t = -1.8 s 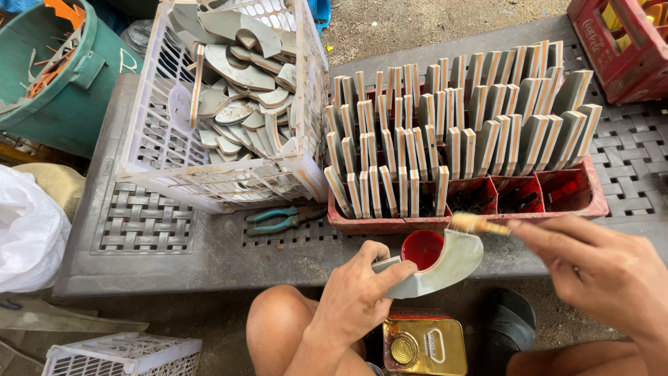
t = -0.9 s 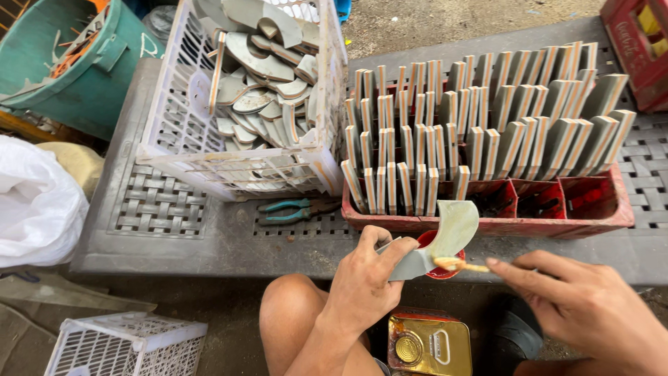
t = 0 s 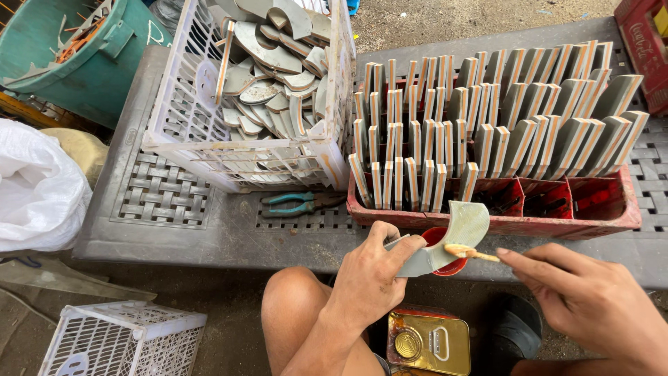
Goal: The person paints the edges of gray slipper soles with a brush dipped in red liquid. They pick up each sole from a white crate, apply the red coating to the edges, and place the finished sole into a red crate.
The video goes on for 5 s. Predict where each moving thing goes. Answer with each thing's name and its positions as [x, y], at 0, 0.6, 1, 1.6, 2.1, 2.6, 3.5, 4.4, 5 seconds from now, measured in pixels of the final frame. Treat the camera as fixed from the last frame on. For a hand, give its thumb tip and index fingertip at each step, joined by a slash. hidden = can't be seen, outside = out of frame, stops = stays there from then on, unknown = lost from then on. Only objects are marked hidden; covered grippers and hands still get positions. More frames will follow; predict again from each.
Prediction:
glue-coated toothbrush: [488, 258] [475, 266] [550, 220] [617, 198] [622, 196] [618, 203] [609, 210] [601, 208] [593, 224]
curved gray layered sole piece: [453, 244] [453, 241] [460, 255] [417, 221] [448, 166] hidden hidden hidden [452, 191]
left hand: [403, 270]/[420, 239] [403, 269]/[419, 240] [403, 277]/[423, 249] [371, 258]/[365, 183] [440, 185]/[444, 149] [444, 183]/[456, 140] [436, 195]/[460, 153] [440, 192]/[454, 143] [292, 85]/[280, 77]
right hand: [537, 282]/[512, 253] [513, 293]/[489, 259] [575, 242]/[568, 215] [631, 228]/[634, 204] [630, 221]/[628, 204] [629, 230]/[628, 204] [623, 235]/[622, 207] [616, 235]/[615, 208] [596, 235]/[591, 217]

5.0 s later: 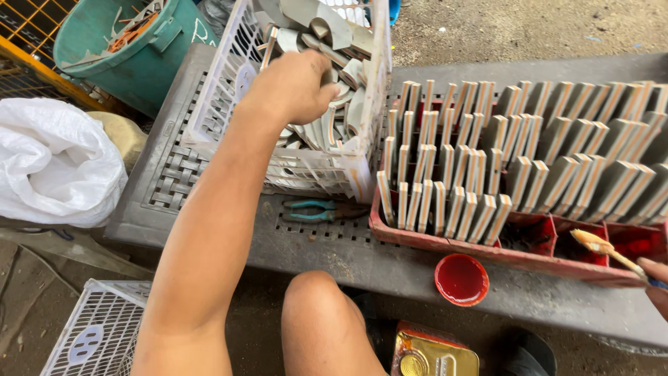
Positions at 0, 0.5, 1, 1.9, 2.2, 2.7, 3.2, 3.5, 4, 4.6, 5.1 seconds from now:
glue-coated toothbrush: [629, 264] hidden hidden [586, 275] [562, 281] [492, 279] [485, 284] [507, 282] [487, 332] [492, 267] [484, 271]
curved gray layered sole piece: hidden hidden hidden [340, 325] [339, 280] [363, 270] [410, 255] [415, 247] [419, 237] [458, 254] [462, 247]
left hand: [335, 92]/[324, 83] [342, 120]/[322, 107] [353, 127]/[333, 119] [349, 315]/[340, 291] [347, 338]/[333, 287] [364, 294]/[355, 267] [405, 290]/[415, 272] [415, 277]/[425, 265] [415, 263]/[428, 254] [460, 296]/[456, 282] [463, 296]/[459, 280]

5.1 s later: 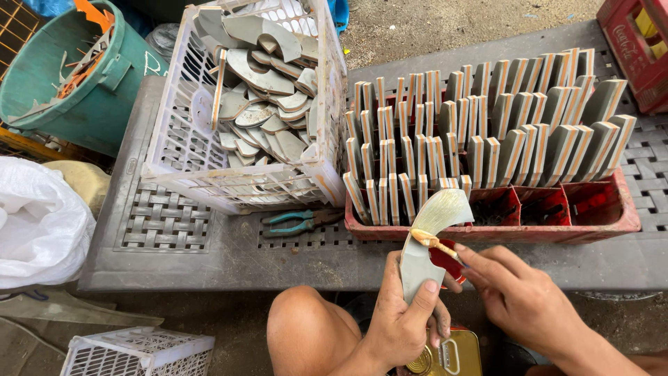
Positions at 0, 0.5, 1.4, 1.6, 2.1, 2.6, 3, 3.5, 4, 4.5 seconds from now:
glue-coated toothbrush: [449, 252] [465, 218] [456, 246] [461, 258] [489, 247] [463, 255] [440, 252] [532, 228] [494, 256] [518, 250]
curved gray layered sole piece: [423, 232] [408, 226] [420, 238] [420, 242] [425, 244] [416, 234] [418, 227] [440, 256] [436, 262] [454, 284]
left hand: [430, 278]/[427, 264] [423, 274]/[418, 260] [424, 278]/[423, 264] [425, 280]/[425, 263] [427, 283]/[427, 267] [421, 275]/[421, 262] [423, 274]/[420, 262] [419, 295]/[413, 259] [411, 291]/[407, 263] [408, 305]/[418, 279]
right hand: [482, 270]/[468, 239] [477, 253]/[482, 226] [497, 269]/[472, 241] [514, 272]/[477, 250] [526, 266]/[499, 245] [511, 278]/[486, 247] [476, 282]/[458, 243] [551, 249]/[542, 218] [544, 278]/[507, 249] [565, 269]/[527, 244]

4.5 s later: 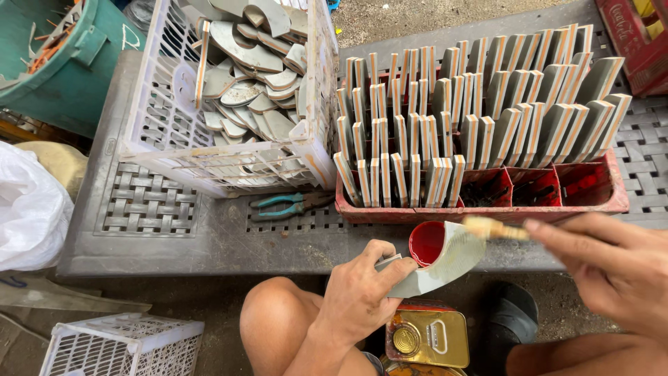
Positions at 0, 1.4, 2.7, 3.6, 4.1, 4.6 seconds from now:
glue-coated toothbrush: [514, 233] [472, 262] [544, 188] [651, 176] [634, 179] [631, 182]
curved gray layered sole piece: [449, 267] [433, 250] [444, 268] hidden hidden hidden
left hand: [402, 289]/[413, 262] [398, 276]/[401, 248] [400, 292]/[406, 261] [455, 163]/[456, 160] [459, 149]/[483, 111] [456, 187]/[482, 140]
right hand: [560, 251]/[523, 227] [517, 285]/[481, 257] [564, 214]/[559, 191] [658, 199]/[660, 171] [649, 202]/[647, 173] [647, 204]/[647, 177]

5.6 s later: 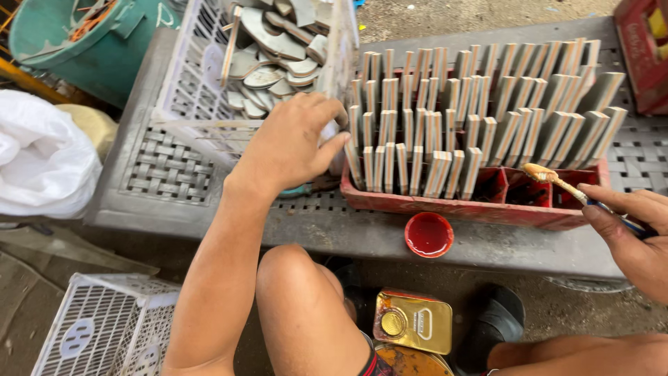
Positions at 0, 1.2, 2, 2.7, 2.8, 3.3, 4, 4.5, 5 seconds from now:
glue-coated toothbrush: [572, 190] [506, 195] [484, 205] [441, 230] [439, 237] [442, 261] [553, 217] [452, 159] [426, 161]
curved gray layered sole piece: hidden hidden [237, 83] [358, 214] [365, 214] [382, 202] [384, 166] [400, 169] [388, 158]
left hand: [343, 142]/[337, 120] [304, 150]/[301, 150] [233, 136]/[215, 98] [349, 242]/[349, 235] [356, 244]/[356, 236] [380, 237]/[379, 225] [386, 206]/[387, 200] [401, 201]/[400, 197] [398, 196]/[397, 192]
right hand: [585, 209]/[585, 187] [521, 197]/[517, 182] [502, 218]/[496, 196] [456, 246]/[452, 228] [457, 254]/[450, 236] [458, 277]/[451, 254] [571, 242]/[555, 225] [460, 180]/[457, 157] [448, 181]/[438, 160]

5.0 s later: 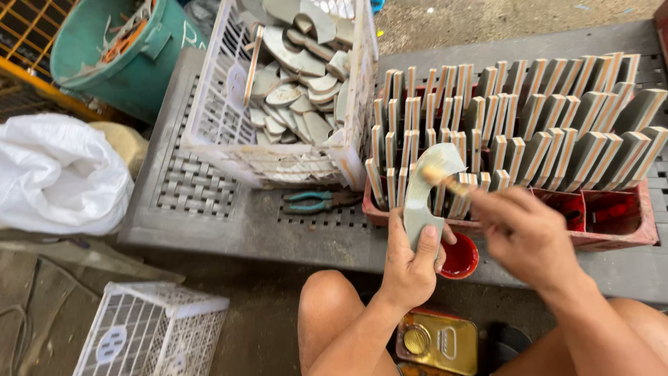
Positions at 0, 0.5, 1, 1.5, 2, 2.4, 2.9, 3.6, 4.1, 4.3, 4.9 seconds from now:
glue-coated toothbrush: [459, 189] [461, 185] [497, 171] [518, 179] [504, 205] [508, 207] [480, 205] [544, 197] [554, 185] [526, 224] [543, 223]
curved gray layered sole piece: [420, 186] [438, 185] [427, 181] [451, 184] [460, 195] [461, 194] [452, 184] [477, 203] [476, 201] [482, 215] [485, 236]
left hand: [430, 226]/[428, 220] [449, 227]/[445, 217] [443, 225]/[441, 216] [448, 221]/[445, 217] [453, 228]/[453, 221] [455, 226]/[453, 219] [448, 221]/[444, 213] [440, 234]/[447, 203] [440, 231]/[445, 204] [437, 235]/[450, 213] [430, 245]/[457, 224]
right hand: [483, 211]/[473, 189] [484, 201]/[487, 176] [499, 205]/[508, 180] [542, 202]/[537, 175] [543, 229]/[514, 205] [546, 229]/[522, 205] [506, 229]/[497, 200] [578, 210]/[566, 193] [587, 220]/[563, 198] [574, 235]/[554, 215] [588, 228]/[572, 207]

